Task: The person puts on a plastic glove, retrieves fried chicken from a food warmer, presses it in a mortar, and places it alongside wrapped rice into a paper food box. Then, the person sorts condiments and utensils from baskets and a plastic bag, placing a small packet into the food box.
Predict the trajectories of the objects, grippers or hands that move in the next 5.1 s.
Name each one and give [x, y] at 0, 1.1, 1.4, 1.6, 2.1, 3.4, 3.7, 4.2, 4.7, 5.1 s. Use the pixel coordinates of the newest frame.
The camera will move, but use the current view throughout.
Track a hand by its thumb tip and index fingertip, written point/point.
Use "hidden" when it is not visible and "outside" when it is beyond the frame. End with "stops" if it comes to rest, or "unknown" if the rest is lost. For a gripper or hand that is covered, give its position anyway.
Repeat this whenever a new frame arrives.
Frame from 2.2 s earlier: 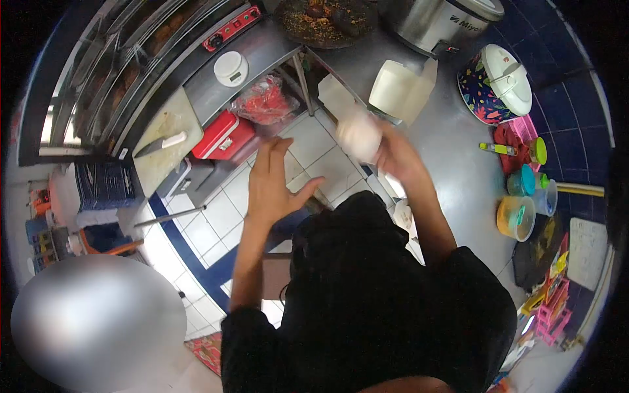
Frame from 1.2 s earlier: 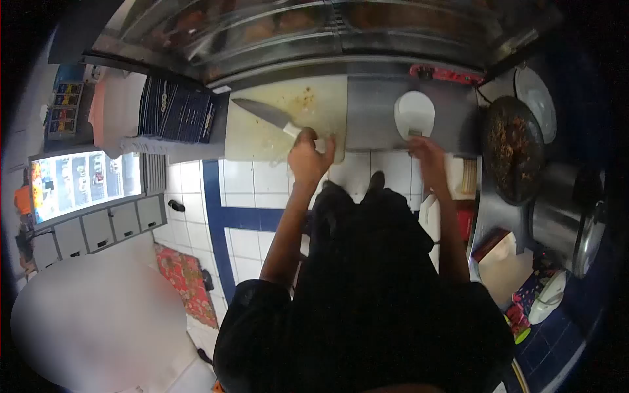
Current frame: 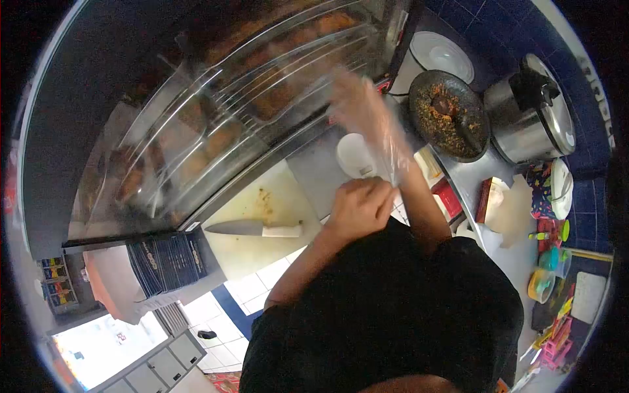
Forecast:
sliding glass warmer door: [300, 69] [192, 168] [195, 164] [181, 153] stops
left hand: [388, 191]/[385, 191] [342, 190]/[341, 194] [315, 206]/[316, 211] [301, 222]/[303, 227] [314, 244]/[320, 247] [295, 243]/[300, 246] [298, 245]/[302, 248] [305, 250]/[308, 252] [306, 243]/[308, 246] [205, 242]/[199, 241]
right hand: [366, 81]/[344, 75] [254, 137]/[240, 117] [269, 116]/[259, 107] [259, 115]/[253, 109] [221, 134]/[221, 130] [228, 130]/[232, 127] [230, 125]/[235, 122] [234, 119]/[240, 117] [239, 120]/[245, 118] [266, 108]/[267, 106]

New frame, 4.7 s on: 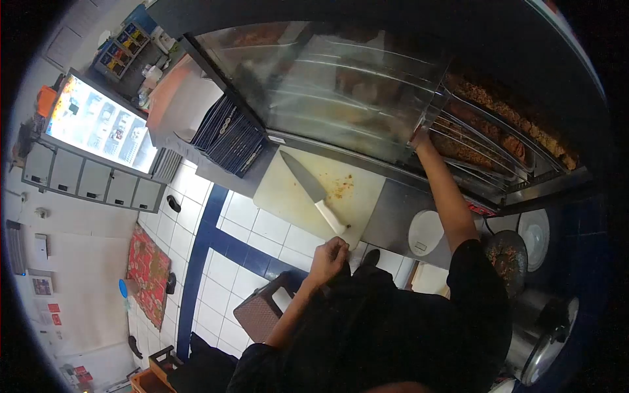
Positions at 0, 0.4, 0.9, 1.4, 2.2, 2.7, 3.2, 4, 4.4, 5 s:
piece of fried chicken: hidden hidden hidden hidden hidden hidden hidden [484, 204] [497, 283] [495, 286]
sliding glass warmer door: [354, 93] [354, 93] [354, 93] [354, 93] [354, 93] [354, 93] [354, 93] [341, 81] [351, 96] [483, 163]
left hand: [346, 246]/[344, 249] [292, 167]/[287, 161] [266, 114]/[248, 101] [299, 209]/[294, 194] [334, 232]/[331, 221] [344, 236]/[343, 225] [352, 238]/[353, 229] [409, 164]/[411, 135] [430, 158]/[425, 133] [513, 204]/[521, 188]
right hand: [396, 123]/[399, 126] [424, 142]/[424, 140] [428, 145]/[427, 136] [405, 133]/[408, 134] [389, 126]/[390, 127] [395, 127]/[394, 127] unknown

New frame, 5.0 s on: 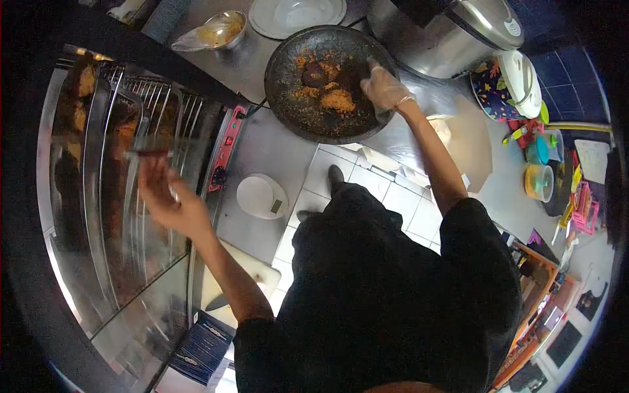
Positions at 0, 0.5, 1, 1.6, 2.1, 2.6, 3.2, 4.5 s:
piece of fried chicken: [337, 100] [337, 100] [329, 100] [331, 99] [342, 99] [342, 99] [351, 105] [435, 170]
sliding glass warmer door: [143, 221] [143, 190] [142, 184] stops
stone pestle: [374, 88] [371, 81] hidden hidden [379, 82] [357, 73] hidden hidden
left hand: [169, 171]/[146, 160] [185, 125]/[160, 111] [215, 198]/[202, 188] [238, 189]/[229, 178] [251, 184]/[243, 172] [259, 193]/[252, 183] [260, 201]/[259, 192] [268, 251]/[268, 252]
right hand: [366, 81]/[372, 64] [357, 60]/[364, 39] [339, 102]/[342, 86] [337, 92]/[343, 80] [363, 69]/[373, 53] [359, 85]/[349, 68] [350, 111]/[354, 100] [289, 256]/[280, 248]

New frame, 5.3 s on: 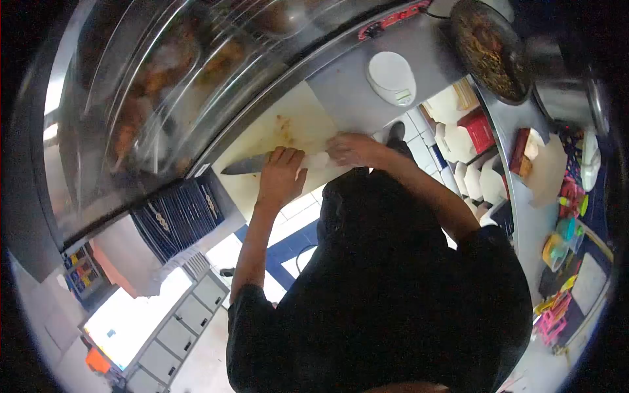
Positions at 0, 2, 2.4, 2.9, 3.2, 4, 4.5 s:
wrapped rice ball: [534, 145] [531, 274] [532, 293] [532, 298] [532, 302] stops
paper food box: [536, 160] [532, 276] [534, 294] [533, 301] [533, 306] [534, 311] [535, 311]
piece of fried chicken: [526, 166] [526, 276] [530, 294] [529, 300] [529, 304] [531, 309] [531, 310]
left hand: [303, 170]/[302, 154] [535, 265]/[530, 265] [535, 288]/[531, 287] [536, 294]/[532, 293] [535, 300]/[531, 299] [536, 304]/[534, 303] [566, 291]/[567, 287]
right hand: [338, 156]/[326, 147] [432, 309]/[430, 310] [462, 325]/[458, 322] [508, 331]/[508, 331] [518, 331]/[519, 330] [526, 325]/[526, 323] [522, 327]/[521, 327]

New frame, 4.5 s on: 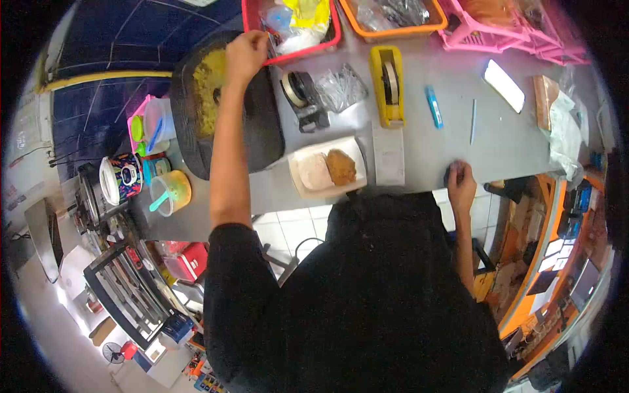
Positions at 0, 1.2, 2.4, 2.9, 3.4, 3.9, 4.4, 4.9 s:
clear plastic pack with blue label: [279, 20] [280, 5] outside hidden hidden hidden hidden hidden
bagged takeaway box with receipt: [552, 106] [552, 106] [552, 106] [552, 106] [552, 106] [543, 106] [607, 204] hidden
left hand: [265, 39]/[262, 35] [248, 23]/[247, 17] outside outside [395, 3]/outside [418, 88]/[410, 70] [540, 146]/[544, 134] [567, 219]/[569, 213]
right hand: [454, 168]/[457, 166] [292, 13]/outside [296, 24]/outside [436, 115]/[441, 98] [572, 133]/[573, 123] [554, 107]/[552, 102] unknown

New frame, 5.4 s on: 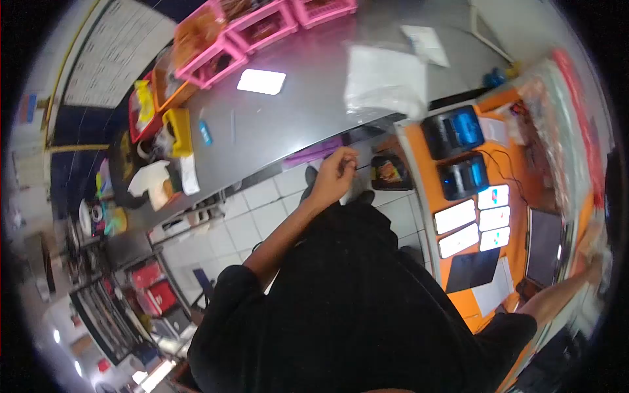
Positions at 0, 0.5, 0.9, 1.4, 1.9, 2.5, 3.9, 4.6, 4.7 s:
clear plastic bag of condiment packets: hidden hidden hidden [223, 180] [216, 162] [222, 157] [121, 261] [59, 209] [63, 204]
left hand: [352, 163]/[355, 156] [274, 191]/[273, 185] [251, 220]/[252, 222] [270, 264]/[273, 263] [282, 262]/[285, 259] [273, 260]/[277, 257] [113, 296]/[114, 294] [51, 225]/[50, 215] [54, 207]/[55, 197]
right hand: [595, 231]/[592, 241] [452, 163]/[454, 165] [261, 199]/[262, 195] [231, 190]/[228, 184] [226, 176]/[226, 171] [228, 162]/[229, 155] [119, 139]/[119, 137] [75, 213]/[65, 204] [78, 201]/[70, 194]

